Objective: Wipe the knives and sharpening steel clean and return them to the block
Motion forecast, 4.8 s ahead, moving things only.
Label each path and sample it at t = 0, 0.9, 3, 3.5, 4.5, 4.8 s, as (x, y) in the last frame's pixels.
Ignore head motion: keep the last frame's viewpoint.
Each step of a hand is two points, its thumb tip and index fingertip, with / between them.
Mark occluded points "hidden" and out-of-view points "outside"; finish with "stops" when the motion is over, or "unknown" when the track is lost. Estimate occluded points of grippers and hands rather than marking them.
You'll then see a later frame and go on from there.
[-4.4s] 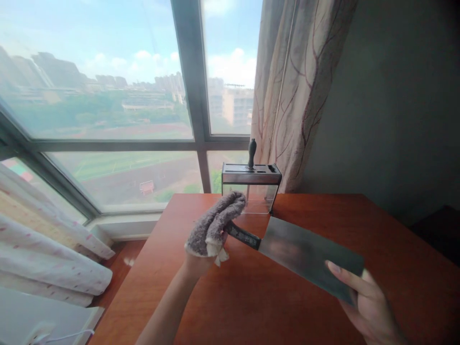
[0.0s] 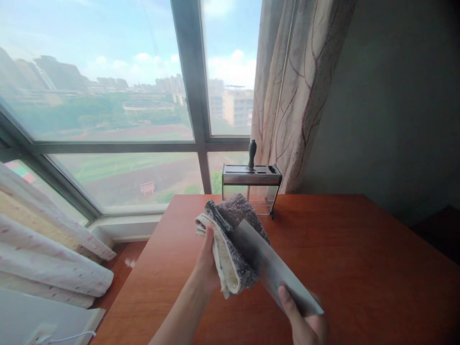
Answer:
cleaver with black handle: hidden (268, 256) (286, 245) (282, 265) (276, 265) (275, 271)
gray and cream cloth: (231, 243) (217, 233) hidden (212, 224) (217, 232) (225, 237)
left hand: (212, 226)/(235, 223) (207, 220)/(216, 213) unknown

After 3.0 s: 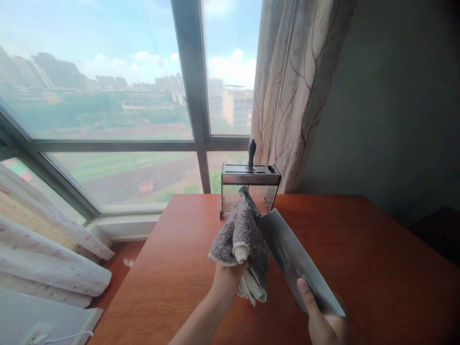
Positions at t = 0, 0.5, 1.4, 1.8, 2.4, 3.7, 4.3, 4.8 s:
cleaver with black handle: (285, 245) (281, 264) (275, 265) (274, 271) (276, 265) (287, 257) (270, 256) (260, 276)
gray and cream cloth: hidden (211, 223) (216, 232) (224, 237) (213, 226) (202, 232) (227, 244) (219, 240)
right hand: (297, 282)/(297, 282) (310, 293)/(312, 290) (305, 291)/(304, 296) (297, 295)/(297, 309) (300, 293)/(298, 301) (322, 284)/(322, 285) (292, 283)/(289, 286) (277, 311)/(273, 295)

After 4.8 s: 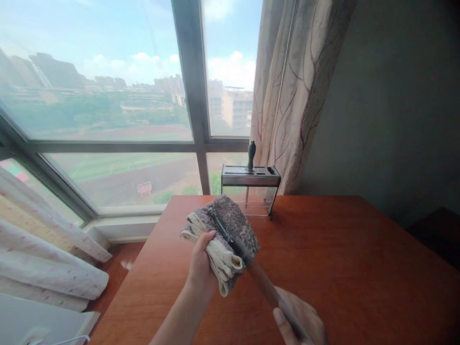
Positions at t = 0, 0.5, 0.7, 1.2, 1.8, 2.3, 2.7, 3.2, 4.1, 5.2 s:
cleaver with black handle: (260, 278) (246, 267) (250, 264) (256, 256) (254, 231) (254, 229) (251, 235) (252, 242) (244, 219) (254, 212)
gray and cream cloth: (219, 242) (212, 238) (214, 236) (225, 248) (233, 261) (223, 262) (238, 264) (244, 266) (247, 254) (254, 249)
right hand: (278, 313)/(273, 297) (273, 286)/(271, 291) (278, 287)/(277, 283) (273, 285)/(268, 282) (267, 253)/(263, 256) (269, 258)/(266, 245) (255, 268)/(252, 255) unknown

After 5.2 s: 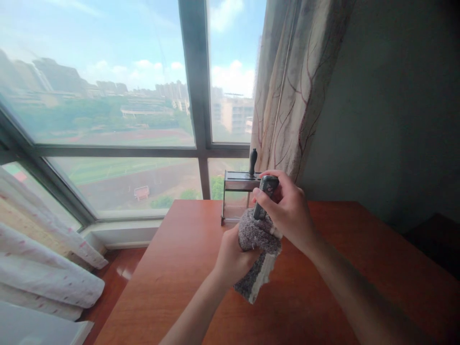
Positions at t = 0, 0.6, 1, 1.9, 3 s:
cleaver with black handle: (258, 216) (280, 169) (264, 160) (242, 146) (236, 191)
gray and cream cloth: (257, 251) (250, 260) (242, 260) (238, 257) (237, 257)
left hand: (258, 247)/(263, 234) (252, 258)/(256, 237) (245, 251)/(243, 239) (242, 243)/(237, 235) (241, 242)/(236, 233)
right hand: (259, 189)/(262, 177) (298, 101)/(305, 97) unknown

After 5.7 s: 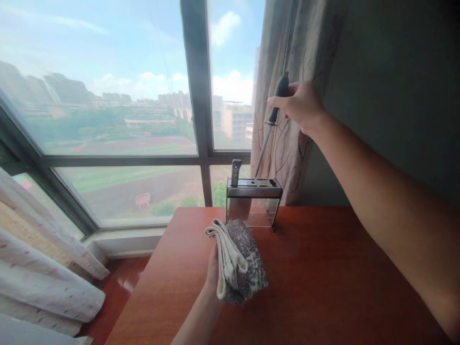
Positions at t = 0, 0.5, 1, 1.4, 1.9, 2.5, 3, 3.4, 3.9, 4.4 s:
gray and cream cloth: hidden hidden hidden (212, 247) (216, 250) (216, 244) (196, 237) (202, 235) (214, 242) hidden
sharpening steel with black handle: (271, 127) (296, 185) (241, 263) (235, 272) (233, 275) (233, 280) (239, 278) (257, 261) (236, 269) (236, 271)
right hand: (270, 98)/(274, 109) (301, 174)/(304, 173) (262, 298)/(255, 278) (255, 293)/(247, 283) (242, 287)/(232, 284) (244, 290)/(234, 299) (264, 300)/(256, 303) (288, 267)/(279, 267) (255, 277)/(247, 291) (253, 291)/(243, 281)

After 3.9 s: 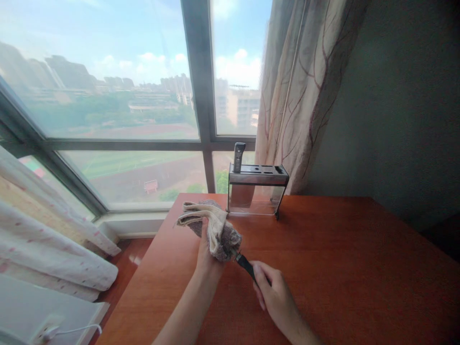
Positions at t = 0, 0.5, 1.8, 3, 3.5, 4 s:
gray and cream cloth: (213, 228) hidden hidden (223, 230) (202, 224) hidden
sharpening steel with black handle: (236, 255) (235, 256) (243, 262) (245, 262) (254, 274) (248, 263)
right hand: (255, 264)/(246, 277) (252, 278)/(242, 268) (270, 277)/(257, 283) (266, 281)/(253, 281) (284, 297)/(272, 293) (262, 276)/(253, 274)

